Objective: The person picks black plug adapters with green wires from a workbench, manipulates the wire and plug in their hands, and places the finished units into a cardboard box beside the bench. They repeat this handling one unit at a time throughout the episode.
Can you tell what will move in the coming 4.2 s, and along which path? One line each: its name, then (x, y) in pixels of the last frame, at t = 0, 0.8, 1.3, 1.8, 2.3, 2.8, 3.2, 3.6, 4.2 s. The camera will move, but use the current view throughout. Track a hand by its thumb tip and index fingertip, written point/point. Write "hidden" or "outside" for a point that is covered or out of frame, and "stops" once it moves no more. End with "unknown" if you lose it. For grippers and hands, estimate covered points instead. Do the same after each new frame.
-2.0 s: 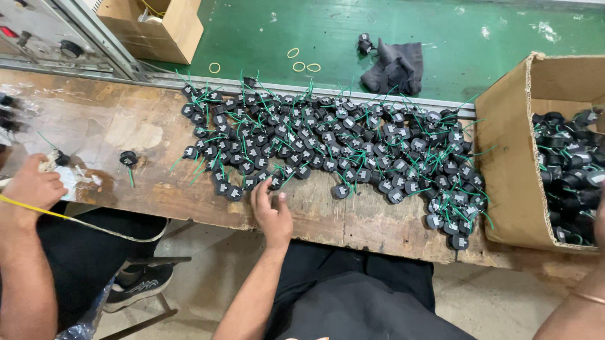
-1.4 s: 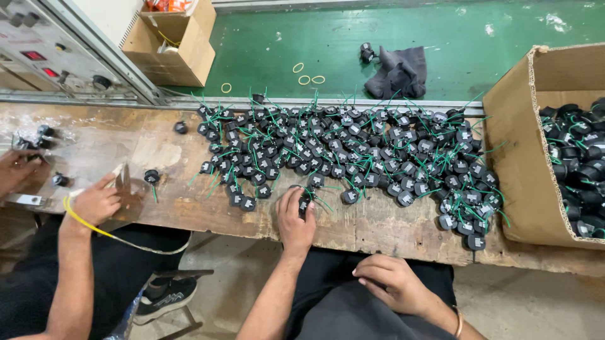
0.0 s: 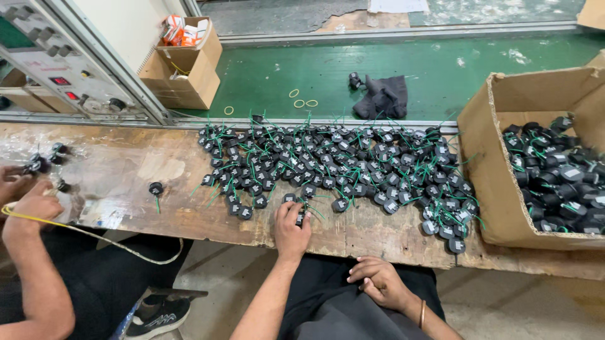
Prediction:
black plug adapter with green wire: (301, 218) (305, 216) (350, 271) (345, 272) (348, 257) (362, 265) hidden hidden hidden
black plug adapter with green wire: (289, 199) (289, 199) (289, 199) (289, 199) (289, 201) (305, 237) (362, 266) (356, 271) (376, 263)
left hand: (309, 212)/(302, 201) (304, 216)/(301, 211) (345, 258)/(353, 251) (354, 267)/(343, 262) (291, 214)/(286, 197) (311, 229)/(316, 224) (355, 257)/(359, 249) (357, 262)/(349, 261) (290, 211)/(293, 199)
right hand: (362, 281)/(354, 284) (352, 277)/(351, 283) (341, 282)/(339, 262) (344, 281)/(347, 266) (345, 267)/(339, 243) (363, 272)/(351, 242) (348, 276)/(350, 261) (347, 279)/(351, 262) (364, 269)/(367, 247)

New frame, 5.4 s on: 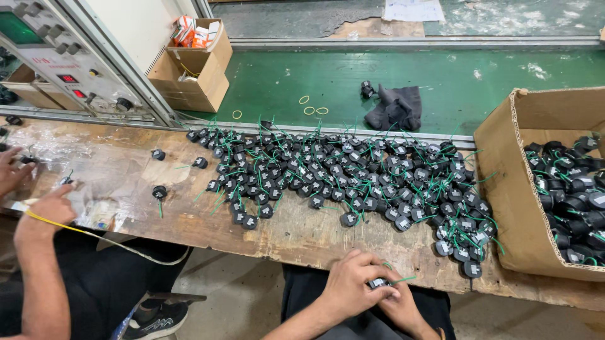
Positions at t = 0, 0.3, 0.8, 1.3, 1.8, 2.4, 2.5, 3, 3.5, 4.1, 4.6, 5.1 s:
black plug adapter with green wire: (378, 284) (361, 308) (366, 303) (368, 306) (372, 303) (375, 301) (375, 300) (390, 289) (389, 291) (383, 296) (395, 291) (402, 284)
black plug adapter with green wire: (349, 218) (349, 218) (349, 218) (349, 218) (349, 218) (348, 219) (341, 222) (327, 226) (372, 281) (366, 283) (378, 280) (386, 274)
left hand: (391, 292)/(387, 277) (373, 285)/(384, 281) (363, 298)/(372, 283) (365, 292)/(369, 278) (344, 228)/(343, 204) (349, 230)/(348, 219) (341, 224)/(337, 217) (323, 225)/(321, 219) (371, 268)/(374, 263) (351, 262)/(345, 256) (316, 212)/(308, 197) (324, 215)/(315, 203)
right hand: (363, 287)/(370, 255) (348, 319)/(344, 297) (356, 315)/(349, 288) (352, 318)/(356, 299) (350, 313)/(361, 304) (352, 309)/(363, 301) (352, 308)/(363, 301) (366, 289)/(366, 273) (361, 292)/(363, 270) (362, 298)/(362, 280) (373, 291)/(367, 275) (382, 284)/(376, 263)

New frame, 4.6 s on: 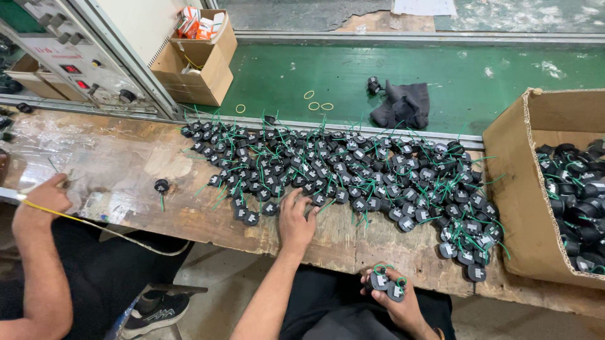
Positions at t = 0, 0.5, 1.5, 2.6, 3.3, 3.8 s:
black plug adapter with green wire: (396, 292) (403, 284) (407, 280) hidden hidden hidden
black plug adapter with green wire: (379, 280) (387, 273) (395, 266) hidden hidden hidden
black plug adapter with green wire: (319, 199) (319, 204) (376, 272) hidden hidden hidden
left hand: (319, 209)/(310, 194) (326, 213)/(317, 200) (367, 258)/(371, 253) (331, 230)/(327, 226) (315, 220)/(303, 206) (271, 218)/(245, 204)
right hand: (374, 290)/(368, 274) (383, 283)/(377, 262) (386, 279)/(387, 253) (567, 219)/(576, 213) (468, 243)/(468, 235) (361, 316)/(359, 312)

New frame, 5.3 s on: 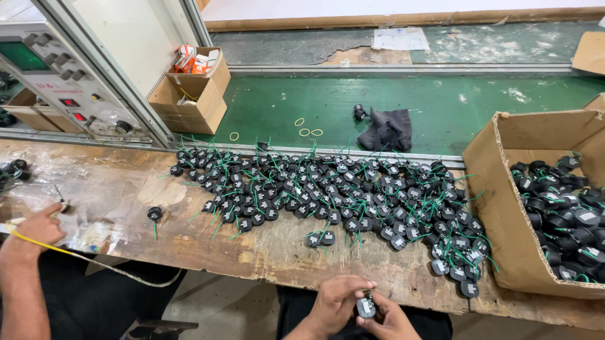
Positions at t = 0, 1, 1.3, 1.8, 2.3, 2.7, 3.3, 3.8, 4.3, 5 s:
black plug adapter with green wire: (313, 240) (311, 246) (285, 240) (361, 316) (360, 318) (364, 318) (375, 309) hidden hidden hidden
black plug adapter with green wire: (327, 238) (327, 238) (327, 238) (327, 238) (327, 238) (327, 238) (312, 247) (370, 310) (364, 316) (391, 319)
left hand: (363, 290)/(367, 285) (321, 249)/(311, 235) (291, 236)/(289, 229) (360, 298)/(363, 291) (355, 299)/(345, 295) (305, 238)/(292, 214) (297, 247)/(298, 242) (352, 295)/(357, 289) (342, 284)/(337, 280) (310, 215)/(307, 209)
right hand: (351, 315)/(347, 291) (363, 315)/(354, 298) (358, 318)/(354, 294) (352, 327)/(348, 301) (352, 328)/(354, 307) (356, 328)/(350, 300) (359, 318)/(355, 294) (355, 320)/(353, 299) (351, 327)/(357, 309) (364, 322)/(375, 315)

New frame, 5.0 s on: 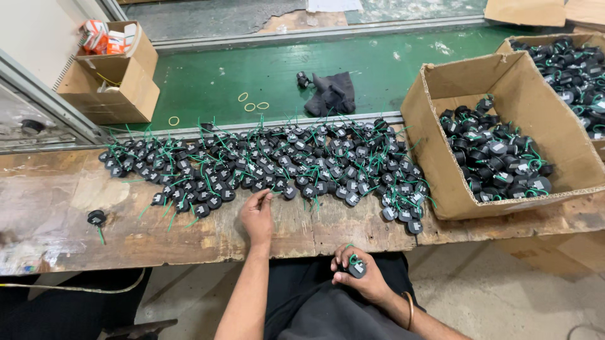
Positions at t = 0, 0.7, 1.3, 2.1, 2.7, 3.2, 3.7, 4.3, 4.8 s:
black plug adapter with green wire: (357, 268) (365, 258) (358, 267) (361, 267) (369, 262) hidden hidden hidden hidden
black plug adapter with green wire: (278, 187) (262, 225) (336, 263) (348, 262) (357, 254) (354, 246) (344, 249) (346, 248) (348, 243)
black plug adapter with green wire: hidden (258, 190) (258, 190) (258, 190) (258, 190) (258, 209) (331, 255) (333, 259) (337, 253)
left hand: (271, 191)/(267, 185) (252, 221)/(248, 216) (323, 239)/(326, 237) (349, 253)/(337, 253) (272, 204)/(268, 195) (253, 207)/(253, 201) (326, 229)/(330, 222) (332, 245)/(325, 242) (285, 197)/(271, 179)
right hand: (336, 277)/(345, 268) (348, 257)/(343, 244) (339, 271)/(334, 254) (343, 270)/(347, 252) (353, 262)/(350, 244) (353, 255)/(349, 236) (342, 257)/(333, 235) (340, 257)/(338, 232) (347, 252)/(341, 232)

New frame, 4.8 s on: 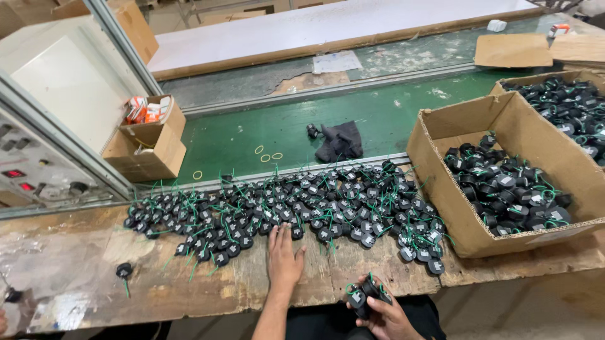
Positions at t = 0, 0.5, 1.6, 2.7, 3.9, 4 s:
black plug adapter with green wire: (278, 231) (281, 236) (359, 299) hidden hidden hidden
black plug adapter with green wire: (297, 232) (304, 241) (311, 247) stops
left hand: (302, 241)/(287, 223) (306, 252)/(296, 233) (359, 293)/(359, 288) (281, 266)/(277, 259) (314, 261)/(304, 238) (317, 263)/(306, 238)
right hand: (370, 298)/(361, 276) (371, 293)/(361, 274) (370, 290)/(369, 257) (482, 201)/(498, 183) (345, 333)/(334, 325) (345, 333)/(335, 324)

